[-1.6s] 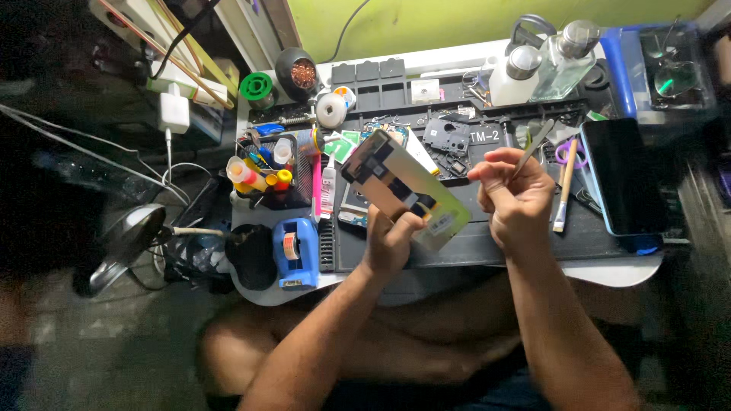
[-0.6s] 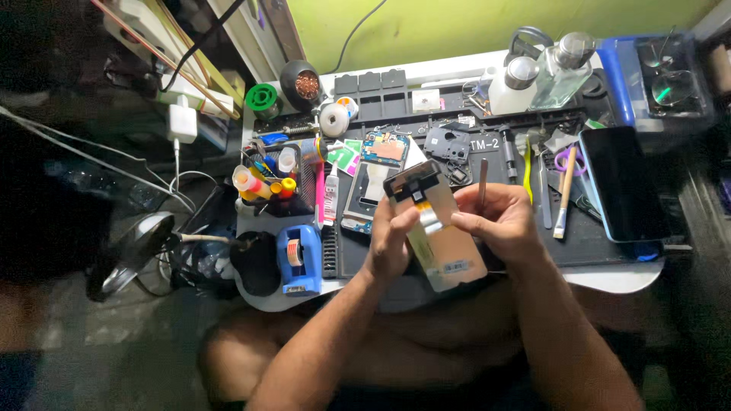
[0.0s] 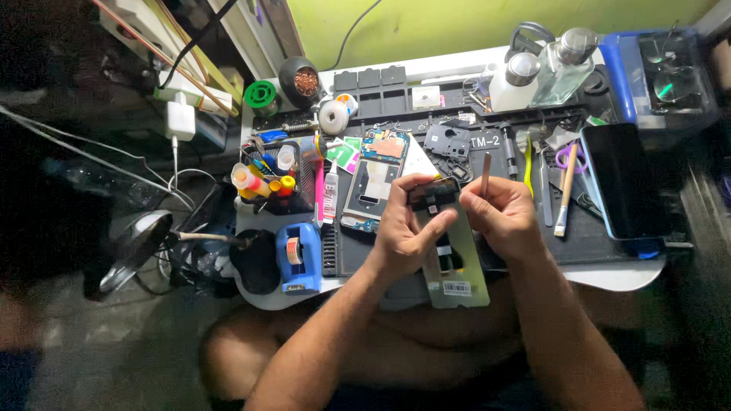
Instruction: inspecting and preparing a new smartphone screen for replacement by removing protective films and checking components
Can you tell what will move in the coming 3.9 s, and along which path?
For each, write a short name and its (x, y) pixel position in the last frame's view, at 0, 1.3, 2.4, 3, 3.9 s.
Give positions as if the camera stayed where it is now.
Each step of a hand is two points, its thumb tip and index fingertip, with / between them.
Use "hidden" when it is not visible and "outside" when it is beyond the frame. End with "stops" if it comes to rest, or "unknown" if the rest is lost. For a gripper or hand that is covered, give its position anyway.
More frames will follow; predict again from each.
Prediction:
metal tweezers: (484, 188) (507, 202) (491, 233) (485, 233) (491, 237)
left hand: (452, 217)/(429, 178) (428, 197)/(408, 181) (413, 196)/(398, 180) stops
right hand: (463, 195)/(458, 203) (480, 196)/(474, 197) (457, 220)/(452, 217) (452, 220)/(447, 216) (456, 224)/(451, 221)

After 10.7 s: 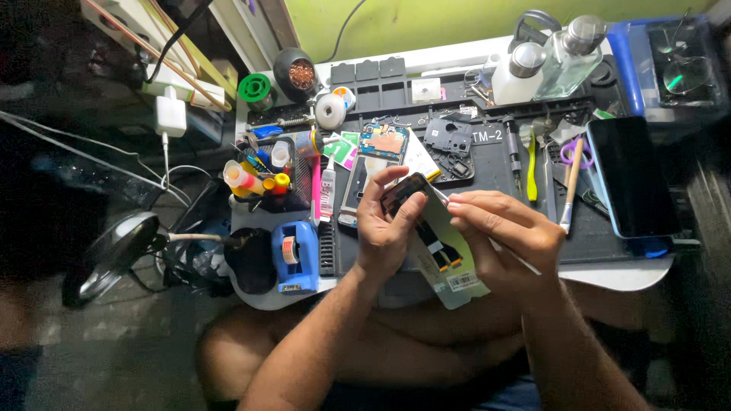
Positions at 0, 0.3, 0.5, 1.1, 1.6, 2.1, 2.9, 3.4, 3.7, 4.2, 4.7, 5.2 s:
smartphone replacement screen with flex cable: (440, 241) (440, 243) (441, 244) (454, 246) (456, 248) (456, 242) (493, 191) (500, 180) (454, 213) (445, 242) stops
metal tweezers: (488, 232) (504, 223) (511, 215) (501, 216) (503, 216) (521, 205) (539, 169) (551, 167) (496, 202) (493, 184) stops
left hand: (419, 196)/(404, 170) (422, 199)/(407, 173) (424, 197)/(416, 179) (430, 197)/(435, 197) (429, 194)/(438, 201) (411, 188)/(420, 205) (428, 200)/(437, 215) (455, 249)/(448, 235) (440, 213)/(388, 150) (442, 208)/(424, 159) (447, 207)/(436, 166) (451, 208)/(440, 169)
right hand: (451, 214)/(445, 214) (465, 208)/(461, 203) (472, 203)/(468, 198) (462, 209)/(462, 195) (457, 206)/(457, 204) (484, 199)/(475, 196) (516, 174)/(513, 205) (522, 168)/(517, 184) (464, 203)/(468, 215) (473, 187)/(462, 186) (468, 194)/(461, 187) (467, 201)/(466, 188)

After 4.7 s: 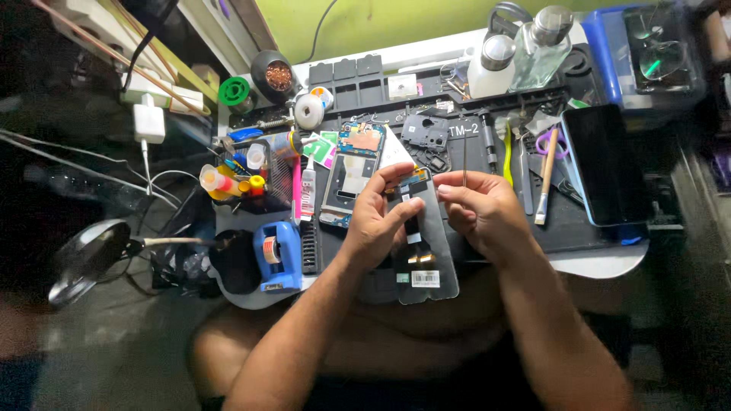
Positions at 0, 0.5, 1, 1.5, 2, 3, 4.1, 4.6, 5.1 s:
metal tweezers: (465, 176) (470, 174) (473, 174) (470, 171) (480, 162) (473, 180) (467, 177) stops
left hand: (419, 202)/(409, 162) (423, 202)/(413, 164) (428, 208)/(418, 166) (426, 206)/(416, 166) (425, 203)/(415, 166) (426, 206)/(414, 165) (424, 204)/(414, 165) (426, 214)/(422, 173) (423, 209)/(415, 170)
right hand: (442, 188)/(436, 181) (442, 194)/(440, 182) (439, 200)/(442, 182) (442, 197)/(446, 177) (457, 181)/(452, 168) (439, 188)/(437, 192) (441, 191)/(439, 183) (441, 178)/(436, 191) (438, 185)/(436, 192)

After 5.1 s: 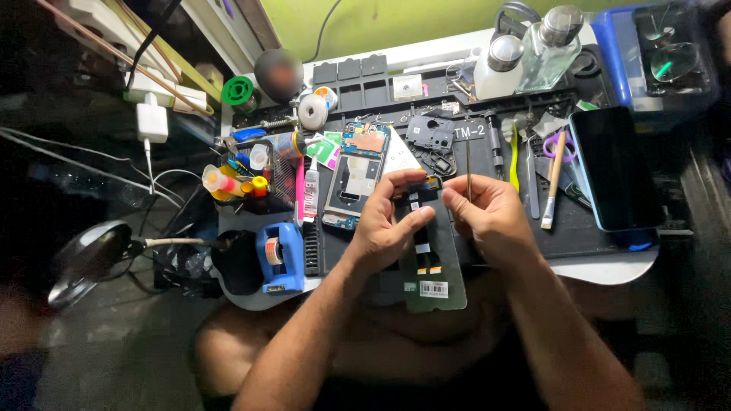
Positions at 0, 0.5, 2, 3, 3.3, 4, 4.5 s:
metal tweezers: (468, 179) (466, 178) (513, 165) (496, 183) (530, 173) (478, 206) (475, 212)
left hand: (428, 211)/(420, 171) (429, 210)/(417, 169) (426, 211)/(419, 169) (431, 216)/(409, 164) (432, 208)/(414, 169) (413, 200)/(397, 165) (410, 202)/(394, 168)
right hand: (444, 187)/(441, 194) (441, 185)/(435, 194) (500, 158)/(483, 179) (472, 165)/(445, 190) (522, 171)/(483, 161) (455, 200)/(444, 187) (457, 205)/(442, 194)

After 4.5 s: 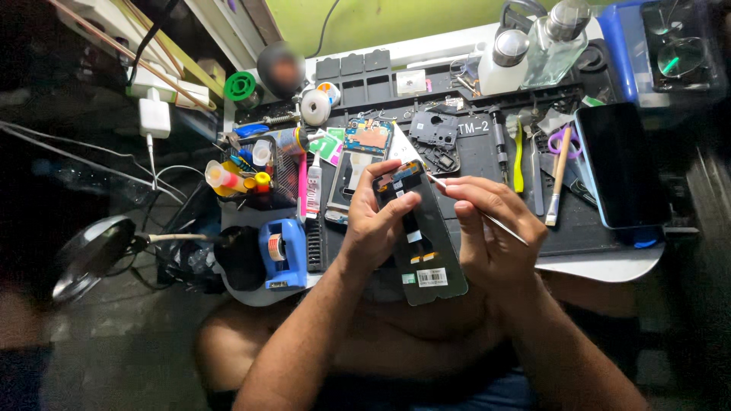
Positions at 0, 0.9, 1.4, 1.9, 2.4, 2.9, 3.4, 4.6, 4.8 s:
metal tweezers: (479, 209) (462, 225) (459, 228) (460, 226) (467, 216) stops
right hand: (460, 202)/(445, 191) (439, 210)/(432, 200) (437, 209)/(429, 202) (436, 207)/(429, 202) (441, 202)/(436, 195) (443, 198)/(433, 185) (439, 199)/(430, 190) (439, 199)/(430, 186) (439, 197)/(428, 184)

